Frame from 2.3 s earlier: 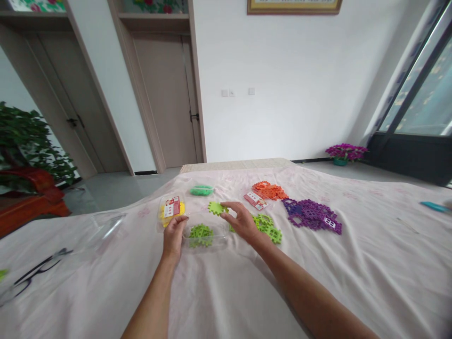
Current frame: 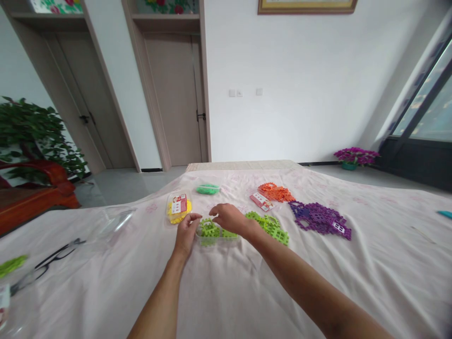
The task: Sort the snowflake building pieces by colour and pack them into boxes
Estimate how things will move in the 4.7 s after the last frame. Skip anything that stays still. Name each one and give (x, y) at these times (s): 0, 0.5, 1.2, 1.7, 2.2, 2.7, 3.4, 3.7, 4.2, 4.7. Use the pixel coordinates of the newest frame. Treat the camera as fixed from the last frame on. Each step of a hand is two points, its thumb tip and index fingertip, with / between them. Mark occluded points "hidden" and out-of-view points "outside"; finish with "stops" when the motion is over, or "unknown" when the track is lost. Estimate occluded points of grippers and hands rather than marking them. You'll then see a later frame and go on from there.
green perforated snowflake piece: hidden hidden (242, 229) (242, 229) (241, 232) (244, 205) (230, 223) stops
right hand: (214, 220)/(210, 217) (221, 214)/(213, 213) (252, 216)/(248, 208) (243, 225)/(237, 219) (243, 236)/(239, 226) (247, 201)/(245, 198) (236, 219)/(226, 215) (235, 217)/(227, 213) (223, 226)/(230, 230) (258, 217)/(252, 212)

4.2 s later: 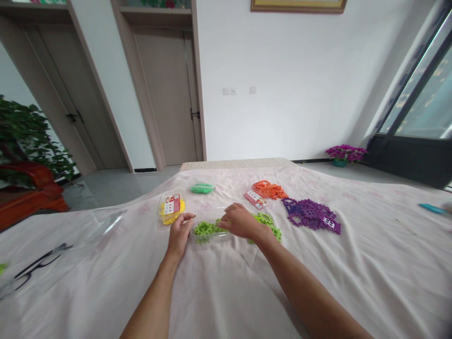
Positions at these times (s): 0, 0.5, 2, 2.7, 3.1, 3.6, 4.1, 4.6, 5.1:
right hand: (217, 225)/(224, 229) (251, 215)/(246, 211) (228, 220)/(227, 218) (257, 218)/(256, 216) (232, 215)/(231, 216) (231, 216)/(227, 217) (262, 220)/(259, 212) (254, 214)/(253, 207) (246, 219)/(247, 212)

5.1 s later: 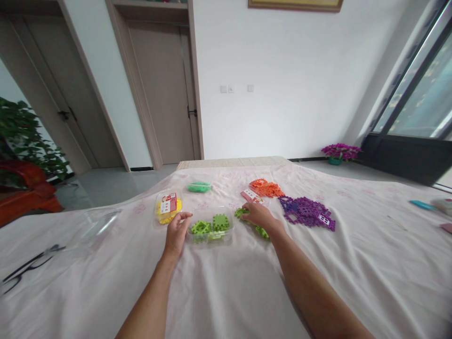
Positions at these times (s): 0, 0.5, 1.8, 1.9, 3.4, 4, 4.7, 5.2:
green gear snowflake piece: (241, 214) (241, 211) (205, 222) stops
green ring snowflake piece: hidden hidden hidden hidden (235, 206) (221, 229) (222, 234) (222, 234)
right hand: (243, 217)/(245, 211) (243, 217)/(243, 211) (210, 222)/(207, 210) (213, 220)/(209, 207) (242, 204)/(240, 203) (227, 227)/(220, 227) (243, 207)/(239, 207) (254, 232)/(250, 219)

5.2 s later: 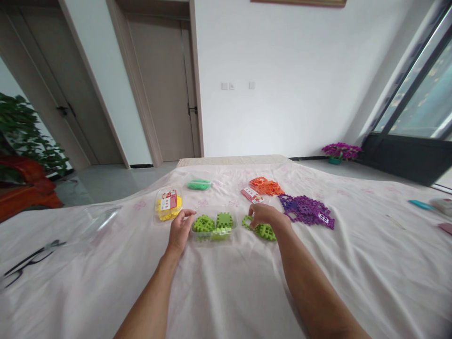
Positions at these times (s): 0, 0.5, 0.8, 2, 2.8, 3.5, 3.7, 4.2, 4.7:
green square frame snowflake piece: (248, 221) (242, 200) (225, 215) (224, 219) hidden hidden hidden hidden hidden
green toothed snowflake piece with holes: hidden hidden hidden (255, 216) (221, 209) (205, 223) stops
small green snowflake piece: hidden hidden hidden hidden hidden (249, 216) (248, 215) (224, 220) (224, 220)
right hand: (254, 229)/(250, 216) (243, 200)/(244, 200) (228, 210)/(227, 208) (255, 216)/(254, 212) (223, 203)/(222, 202) (253, 225)/(249, 213) (250, 221)/(250, 210) (230, 219)/(226, 205) (243, 202)/(238, 198)

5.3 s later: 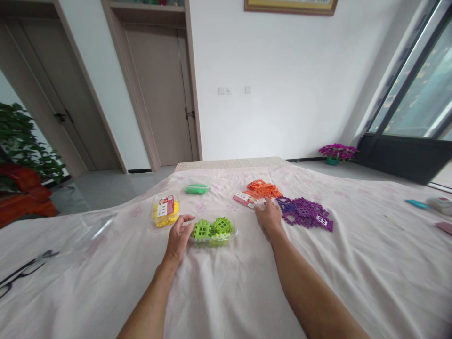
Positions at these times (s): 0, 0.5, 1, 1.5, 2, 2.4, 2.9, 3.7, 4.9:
clear lid with red and white label: (246, 200) (244, 204) (242, 212) (235, 209) (225, 205) (216, 222) (213, 224) (210, 225) (214, 224)
right hand: (259, 207)/(266, 198) (263, 210)/(263, 198) (262, 210)/(261, 207) unknown

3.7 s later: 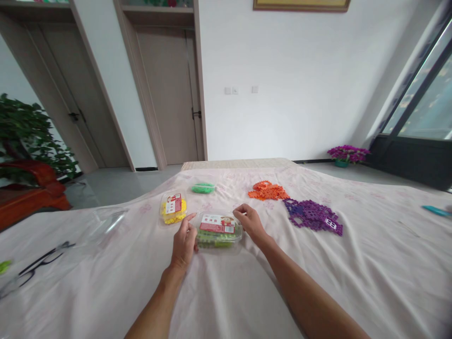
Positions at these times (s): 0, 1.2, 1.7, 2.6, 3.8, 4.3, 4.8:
clear plastic box: (218, 236) (222, 238) (221, 230) (218, 231) (219, 230) (230, 209) (232, 196)
clear lid with red and white label: (218, 224) (221, 223) (221, 220) (219, 220) (219, 219) (230, 200) (232, 189)
left hand: (195, 227)/(196, 215) (203, 231)/(199, 222) (201, 223)/(198, 217) (199, 222)/(201, 223) (199, 219)/(198, 221) (208, 228)/(206, 220) (210, 232)/(215, 228)
right hand: (237, 213)/(236, 215) (235, 211)/(234, 212) (237, 210)/(235, 210) (237, 210)/(234, 211) (236, 211)/(241, 215) (244, 204)/(246, 210) (238, 191)/(241, 198)

